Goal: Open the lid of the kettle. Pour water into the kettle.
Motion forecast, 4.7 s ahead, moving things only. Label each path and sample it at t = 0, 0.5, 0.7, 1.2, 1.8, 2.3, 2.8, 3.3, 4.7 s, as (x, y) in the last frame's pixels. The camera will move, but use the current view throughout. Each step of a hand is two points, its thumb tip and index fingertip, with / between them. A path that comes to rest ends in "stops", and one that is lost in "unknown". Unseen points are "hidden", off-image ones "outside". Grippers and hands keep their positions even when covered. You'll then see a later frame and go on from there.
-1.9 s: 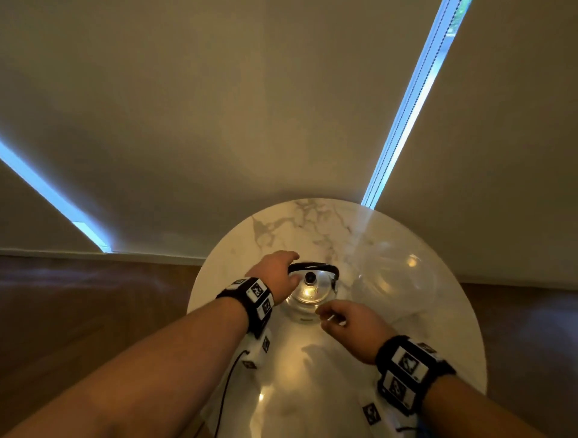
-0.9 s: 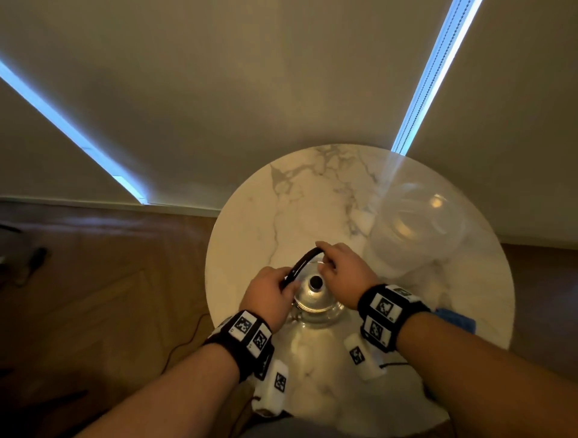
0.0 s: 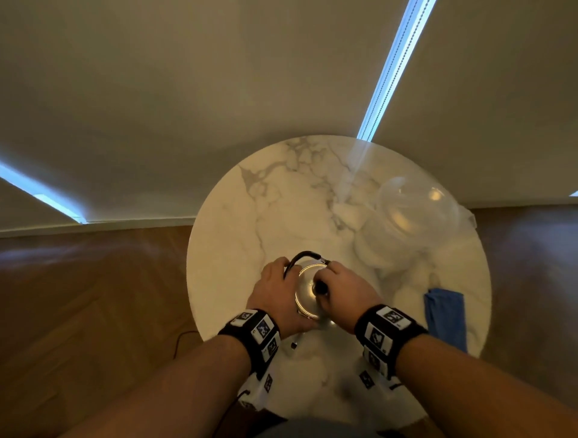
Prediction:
small silver kettle with black handle: (308, 294) (308, 293) (310, 293) (318, 296) (337, 300) (333, 296) (326, 306) stops
round silver kettle lid with black knob: (317, 289) (336, 287) (362, 314) (361, 351) stops
clear plastic pitcher: (408, 222) (408, 222) (408, 222) (408, 222) (405, 223) (406, 231) (408, 239) (390, 249) (394, 292)
left hand: (325, 325)/(305, 267) (324, 323)/(299, 272) (320, 324)/(295, 271) (314, 322)/(293, 270) (341, 314)/(335, 284) (364, 319)/(354, 291) (388, 308)/(375, 287) (371, 255)/(362, 254) (386, 307)/(370, 299)
right hand: (318, 291)/(316, 283) (340, 296)/(336, 286) (359, 321)/(361, 311) (363, 352)/(358, 344) (441, 192)/(438, 185) (452, 224)/(463, 224) (467, 251)/(438, 271) (467, 247)/(468, 271) (426, 280)/(410, 250)

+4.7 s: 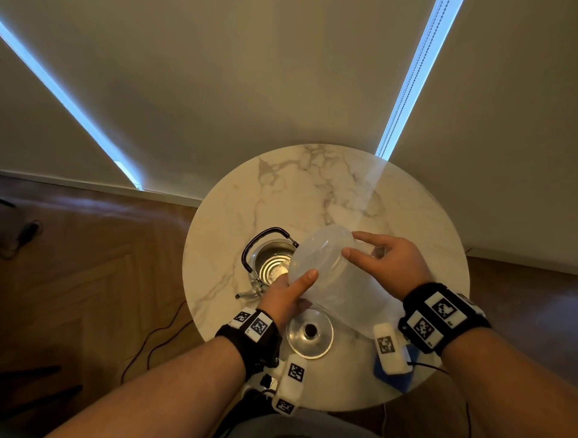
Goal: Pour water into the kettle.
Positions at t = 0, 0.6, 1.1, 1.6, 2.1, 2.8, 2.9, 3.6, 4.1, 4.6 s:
left hand: (316, 271)/(316, 272) (311, 267)/(309, 269) (264, 332)/(263, 324) unknown
right hand: (347, 248)/(352, 230) (341, 239)/(349, 224) (340, 237)/(348, 224) unknown

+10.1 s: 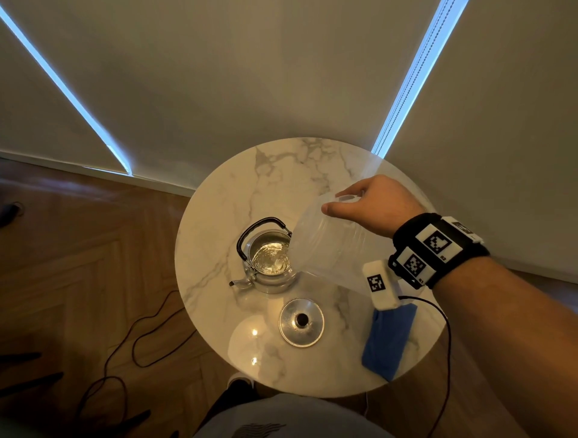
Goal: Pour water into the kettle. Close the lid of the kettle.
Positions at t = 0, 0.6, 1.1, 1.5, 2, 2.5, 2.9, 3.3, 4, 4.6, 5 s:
round silver kettle lid with black knob: (301, 322) (301, 322) (301, 322) (301, 322) (301, 322) (301, 322) (301, 322) (301, 322) (300, 325) (273, 247) (272, 251)
clear plastic pitcher: hidden hidden hidden hidden (330, 252) (349, 229) (366, 211) stops

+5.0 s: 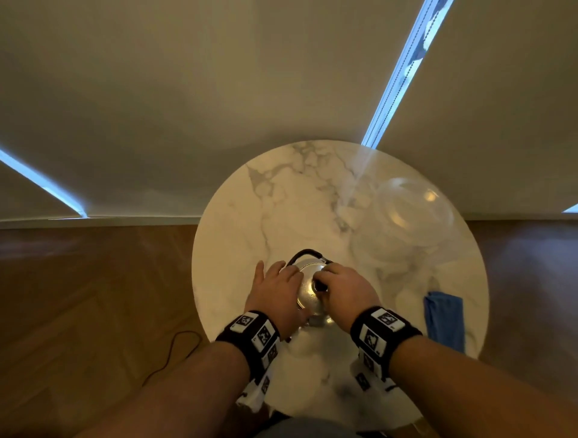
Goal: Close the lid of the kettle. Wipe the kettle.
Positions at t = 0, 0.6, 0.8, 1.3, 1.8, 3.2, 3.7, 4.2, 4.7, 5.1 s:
small silver kettle with black handle: (312, 294) (312, 293) (312, 294) (331, 300) (331, 300) (316, 291) (316, 290) (314, 290) (314, 291) (311, 285)
blue cloth: (444, 321) (444, 321) (444, 321) (447, 332) (416, 351) (332, 309) (342, 292) (323, 270) (312, 268) (297, 285)
left hand: (314, 307)/(302, 274) (329, 315)/(301, 282) (323, 312)/(302, 280) (352, 366)/(345, 338) (386, 368)/(375, 333) (305, 309)/(283, 259) (304, 310)/(289, 263) (304, 311)/(290, 262) (306, 311)/(288, 260) (302, 299)/(288, 259)
right hand: (320, 288)/(314, 283) (320, 295)/(317, 287) (322, 287)/(316, 282) (452, 325)/(464, 335) (411, 356)/(415, 360) (339, 334)/(324, 305) (347, 308)/(335, 286) (334, 289)/(318, 269) (331, 285)/(310, 270) (310, 306)/(296, 288)

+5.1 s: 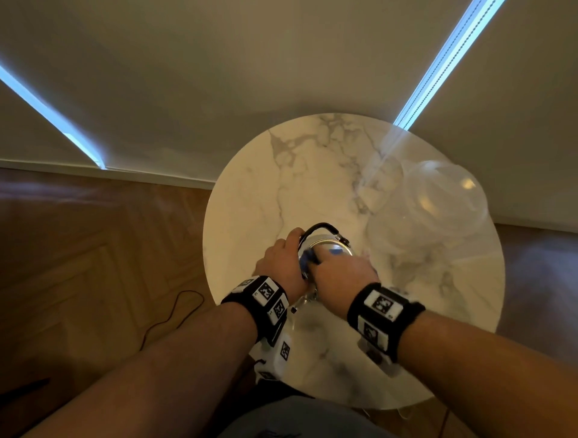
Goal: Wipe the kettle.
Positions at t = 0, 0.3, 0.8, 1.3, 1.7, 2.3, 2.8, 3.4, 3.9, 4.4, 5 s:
small silver kettle with black handle: (322, 262) (324, 262) (325, 263) (327, 265) (325, 267) (335, 273) (341, 281) (337, 279) stops
blue cloth: (309, 259) (308, 254) (310, 265) (321, 281) (345, 256) (343, 283) (365, 278) (365, 288) (362, 293) (356, 308) (364, 304)
left hand: (312, 274)/(302, 232) (311, 272)/(303, 234) (316, 274)/(306, 238) (316, 284)/(305, 238) (313, 285)/(306, 237) (338, 254)/(327, 253) (334, 268)/(325, 245) (333, 302)/(336, 269) stops
right hand: (320, 281)/(308, 262) (322, 279)/(311, 253) (325, 288)/(310, 263) (341, 311)/(319, 273) (351, 283)/(341, 251) (356, 309)/(339, 273) (376, 296)/(364, 267) (381, 307)/(364, 273) (367, 303)/(359, 287) (361, 313)/(352, 302) (366, 288)/(358, 291)

